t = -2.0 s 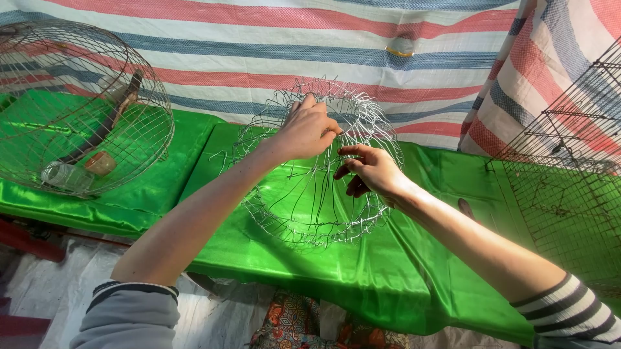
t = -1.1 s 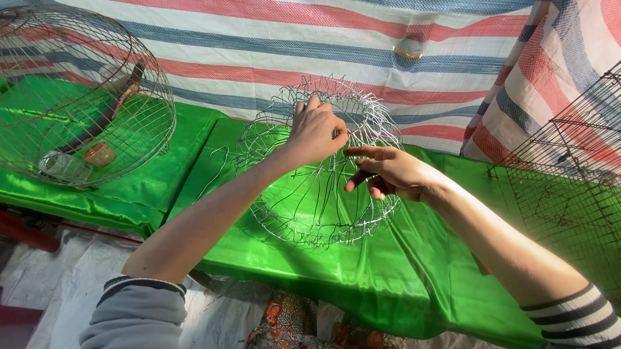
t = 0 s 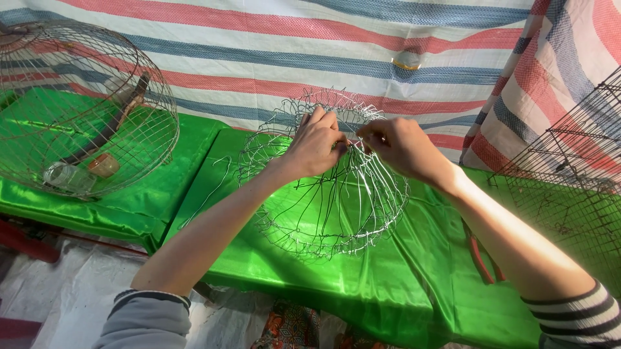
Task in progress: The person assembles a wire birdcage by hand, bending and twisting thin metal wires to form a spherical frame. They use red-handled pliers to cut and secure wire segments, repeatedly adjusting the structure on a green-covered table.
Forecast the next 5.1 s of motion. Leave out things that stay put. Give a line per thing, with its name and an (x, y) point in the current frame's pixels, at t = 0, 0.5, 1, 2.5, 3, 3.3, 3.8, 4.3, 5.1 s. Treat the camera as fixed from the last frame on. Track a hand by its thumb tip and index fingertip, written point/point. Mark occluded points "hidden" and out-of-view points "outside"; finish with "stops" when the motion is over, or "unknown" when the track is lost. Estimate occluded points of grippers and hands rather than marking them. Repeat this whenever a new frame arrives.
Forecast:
left hand: (344, 143)/(341, 150) (332, 135)/(331, 120) (334, 138)/(335, 120) (332, 137)/(332, 123) (330, 137)/(332, 123) (330, 138)/(332, 123) (331, 143)/(334, 125) (331, 141)/(334, 125) (326, 140)/(331, 126)
right hand: (367, 137)/(359, 138) (353, 137)/(353, 135) (353, 139)/(356, 135) (345, 125)/(350, 136) (350, 135)/(347, 131) (349, 145)/(344, 124) (350, 153)/(356, 148) (351, 152)/(355, 163) (347, 148)/(346, 158)

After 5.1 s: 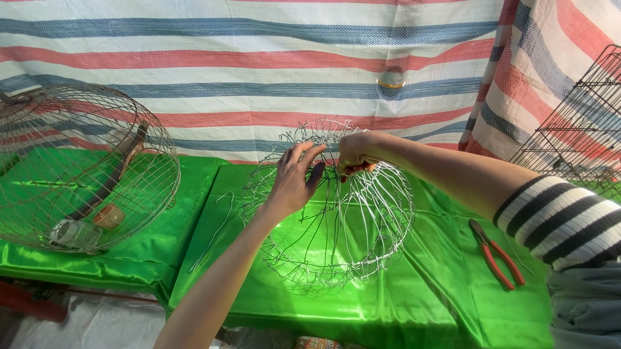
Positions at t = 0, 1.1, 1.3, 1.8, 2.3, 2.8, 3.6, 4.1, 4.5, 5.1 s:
silver wire birdcage frame: (328, 205) (330, 208) (333, 211) (326, 219) (323, 214) (327, 215) (324, 206) (316, 201) stops
left hand: (321, 164)/(324, 150) (326, 161)/(328, 154) (329, 148)/(330, 148) (315, 154)/(310, 159) (312, 182)/(309, 186) (325, 182)/(325, 185) (327, 175)/(323, 185) (318, 165)/(315, 174) (322, 171)/(313, 175) (317, 168)/(309, 166)
right hand: (342, 169)/(343, 178) (347, 177)/(349, 176) (347, 179)/(350, 182) (339, 188)/(341, 186) (330, 180)/(336, 190) (340, 185)/(349, 197) (343, 173)/(338, 176) (344, 170)/(332, 161) (344, 170)/(332, 161) (346, 180)/(333, 166)

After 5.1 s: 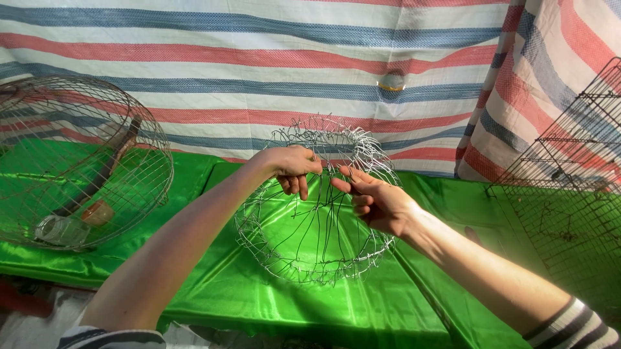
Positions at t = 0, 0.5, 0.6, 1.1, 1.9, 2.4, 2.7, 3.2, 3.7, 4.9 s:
silver wire birdcage frame: (318, 203) (314, 203) (314, 203) (317, 203) (314, 203) (305, 204) (311, 203) (310, 199) (306, 194) (305, 200)
left hand: (324, 169)/(315, 166) (319, 168)/(312, 167) (318, 167)/(313, 168) (320, 169)/(311, 165) (320, 164)/(315, 168) (318, 165)/(311, 168) (315, 166)/(311, 163) (308, 162)/(300, 150) (313, 179)/(306, 164) (329, 177)/(311, 175)
right hand: (354, 182)/(341, 168) (354, 186)/(351, 189) (354, 189)/(352, 192) (338, 161)/(338, 176) (339, 163)/(351, 197) (352, 161)/(348, 193) (335, 157)/(321, 157) (329, 154)/(321, 157) (316, 148)/(313, 153) (308, 147)/(309, 145)

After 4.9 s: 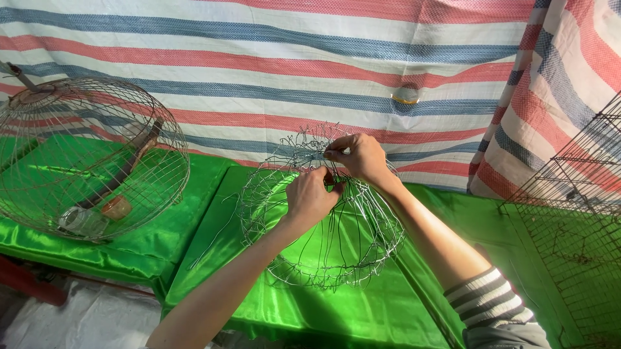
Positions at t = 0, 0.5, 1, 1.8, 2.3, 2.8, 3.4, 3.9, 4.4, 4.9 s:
silver wire birdcage frame: (321, 207) (323, 205) (316, 202) (318, 203) (323, 214) (320, 215) (316, 216) (314, 222) (312, 223) (320, 219)
left hand: (346, 186)/(328, 182) (341, 182)/(325, 176) (340, 178)/(338, 172) (339, 175)/(341, 176) (342, 176)/(339, 186) (332, 179)/(328, 189) (336, 181)/(335, 176) (334, 171)/(325, 173) (332, 173)/(325, 188) (333, 170)/(337, 168)
right hand: (327, 154)/(328, 152) (326, 153)/(324, 152) (328, 157)/(318, 147) (346, 125)/(335, 133) (477, 279)/(476, 285) (506, 315)/(526, 317) (489, 306)/(514, 299) (482, 308)/(522, 302) (352, 204)/(349, 187) (344, 196)/(347, 181)

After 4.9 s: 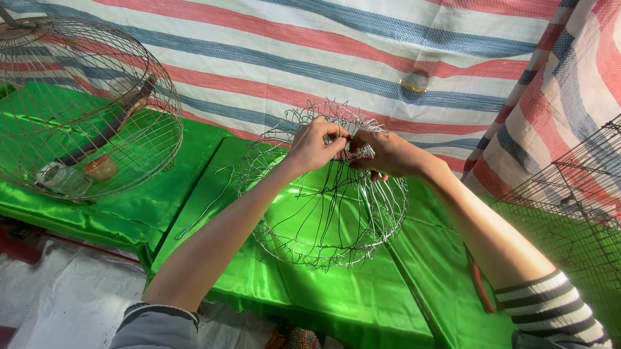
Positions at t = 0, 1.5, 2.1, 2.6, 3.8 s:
left hand: (340, 142)/(344, 140) (342, 146)/(336, 156) (342, 160)/(341, 153) (341, 160)/(338, 153) (343, 153)/(339, 153)
right hand: (350, 167)/(353, 153) (346, 167)/(346, 170) stops

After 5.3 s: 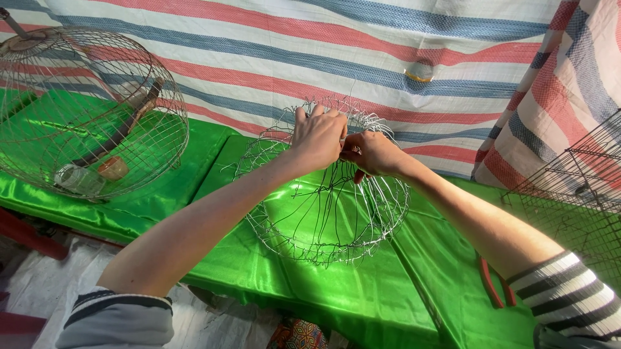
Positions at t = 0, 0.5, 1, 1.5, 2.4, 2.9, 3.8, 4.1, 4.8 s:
silver wire birdcage frame: (323, 183) (323, 184) (323, 183) (323, 177) (330, 188) (328, 188) (334, 191) stops
red-handled pliers: (493, 277) (493, 277) (493, 277) (493, 277) (493, 277) (491, 275) (390, 253) (347, 217) (338, 210)
short thin wire piece: (350, 97) (358, 90) (365, 92) (381, 99) (369, 102) (369, 98) (370, 93) stops
left hand: (333, 141)/(340, 141) (333, 141)/(341, 142) (337, 141)/(343, 141) (346, 142)/(352, 138) (328, 157)/(333, 149) (345, 155)/(344, 158) (352, 141)/(345, 147) (357, 142)/(348, 145) (357, 141)/(348, 145)
right hand: (337, 155)/(342, 159) (339, 155)/(344, 157) (341, 154)/(343, 156) (347, 151)/(347, 149) (466, 266)/(495, 262) (473, 279)/(496, 278) (359, 238)/(342, 239) (328, 210)/(314, 206) (319, 197)/(305, 200)

